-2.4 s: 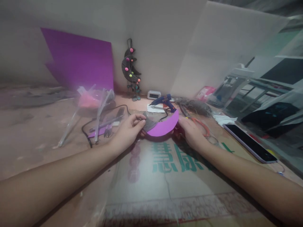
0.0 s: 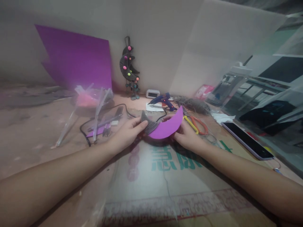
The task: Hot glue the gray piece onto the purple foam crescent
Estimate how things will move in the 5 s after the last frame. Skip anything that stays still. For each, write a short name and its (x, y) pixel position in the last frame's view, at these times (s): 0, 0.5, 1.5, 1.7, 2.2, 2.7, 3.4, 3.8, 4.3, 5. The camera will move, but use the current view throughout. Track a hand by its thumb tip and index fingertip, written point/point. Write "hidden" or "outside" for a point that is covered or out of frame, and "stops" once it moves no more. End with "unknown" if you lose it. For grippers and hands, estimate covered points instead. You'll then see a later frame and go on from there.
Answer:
purple foam crescent partly wrapped in gray yarn: (162, 129) (164, 137) (164, 128) (163, 131) (162, 132) (162, 131) (163, 127) (165, 128) (166, 127) (164, 121)
left hand: (149, 123)/(148, 129) (153, 127)/(151, 134) (154, 129)/(151, 121) (158, 137)/(153, 134) (157, 138)/(152, 140) (155, 132)/(153, 140) (154, 132)/(154, 134) (155, 134)/(154, 134) (154, 129)/(149, 137) (151, 125)/(148, 134)
right hand: (167, 133)/(164, 120) (164, 129)/(164, 131) (167, 126)/(171, 136) (165, 131)/(169, 141) (163, 136)/(165, 143) (163, 135)/(165, 143) (162, 133)/(164, 141) (160, 137)/(163, 142) (162, 134)/(164, 143) (164, 130)/(163, 137)

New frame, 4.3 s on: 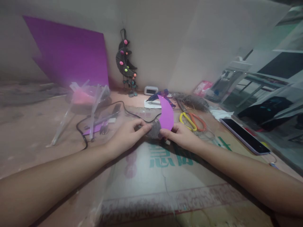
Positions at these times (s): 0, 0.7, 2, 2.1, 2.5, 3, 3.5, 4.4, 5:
purple foam crescent partly wrapped in gray yarn: (163, 124) (162, 118) (158, 119) (157, 119) (158, 119) (158, 119) (158, 119) (160, 122) (160, 122)
left hand: (151, 126)/(146, 134) (148, 122)/(146, 131) (152, 128)/(152, 134) (152, 128)/(152, 134) (153, 128)/(152, 134) (153, 129)/(153, 134) (153, 129)/(153, 135) (153, 132)/(154, 136) (153, 134)/(148, 140)
right hand: (159, 131)/(162, 139) (161, 127)/(161, 134) (160, 129)/(164, 131) (160, 130)/(163, 133) (160, 128)/(163, 132) (159, 130)/(161, 134) (163, 124)/(164, 134) (159, 132)/(159, 134) (158, 131)/(160, 133)

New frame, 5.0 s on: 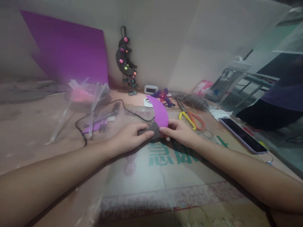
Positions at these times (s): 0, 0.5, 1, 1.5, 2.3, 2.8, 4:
purple foam crescent partly wrapped in gray yarn: (160, 121) (161, 122) (161, 122) (162, 122) (161, 126) (164, 121) (166, 117)
left hand: (153, 132)/(147, 139) (153, 133)/(146, 139) (153, 133)/(149, 139) (153, 130)/(150, 136) (150, 127)/(150, 130) (149, 121)/(149, 127) (150, 126)/(149, 128)
right hand: (158, 130)/(159, 132) (157, 131)/(160, 133) (158, 129)/(161, 133) (161, 125)/(164, 133) (158, 130)/(161, 134) (160, 123)/(164, 130) (164, 118)/(165, 127)

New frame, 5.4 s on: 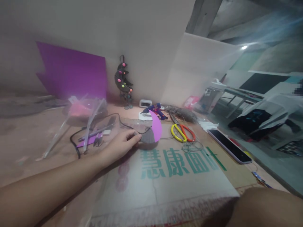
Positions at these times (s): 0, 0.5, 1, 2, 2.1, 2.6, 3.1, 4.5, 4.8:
purple foam crescent partly wrapped in gray yarn: (154, 131) (154, 132) (154, 130) (148, 145) (148, 146) (147, 144) (147, 142) (146, 137) (147, 139)
loose gray yarn strand: (192, 147) (192, 147) (192, 147) (192, 147) (161, 135) (156, 133) (167, 133) (166, 181) (164, 182)
left hand: (141, 136)/(137, 144) (142, 136)/(137, 144) (140, 134)/(136, 143) (140, 133)/(138, 139) (140, 133)/(137, 139) (138, 131)/(136, 136) (138, 130)/(135, 137) (134, 128)/(132, 134) (136, 129)/(133, 135)

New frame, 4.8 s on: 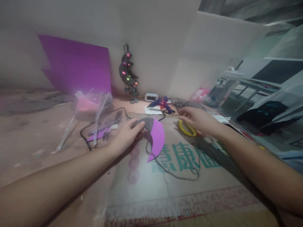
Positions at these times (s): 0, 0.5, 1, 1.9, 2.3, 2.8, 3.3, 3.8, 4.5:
blue hot glue gun: (161, 103) (160, 103) (162, 104) (184, 133) (178, 139) (176, 141) stops
right hand: (179, 118)/(178, 115) (160, 109)/(162, 106) (161, 109)/(161, 106) (177, 141)/(177, 140) (173, 147)/(175, 145) (172, 147)/(175, 145) (172, 147)/(177, 147) stops

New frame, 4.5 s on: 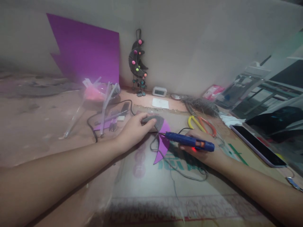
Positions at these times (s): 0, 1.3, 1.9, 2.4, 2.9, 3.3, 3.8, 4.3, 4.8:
blue hot glue gun: (189, 141) (192, 137) (192, 135) (193, 133) (194, 132) (200, 130) (198, 133) (197, 133) (195, 135)
right hand: (180, 146)/(185, 146) (184, 141)/(188, 141) (185, 139)/(192, 140) (187, 136)/(193, 138) (187, 136)/(194, 138) (190, 133)/(199, 137) (189, 137)/(193, 137) (188, 137)/(191, 133) (186, 139)/(190, 136)

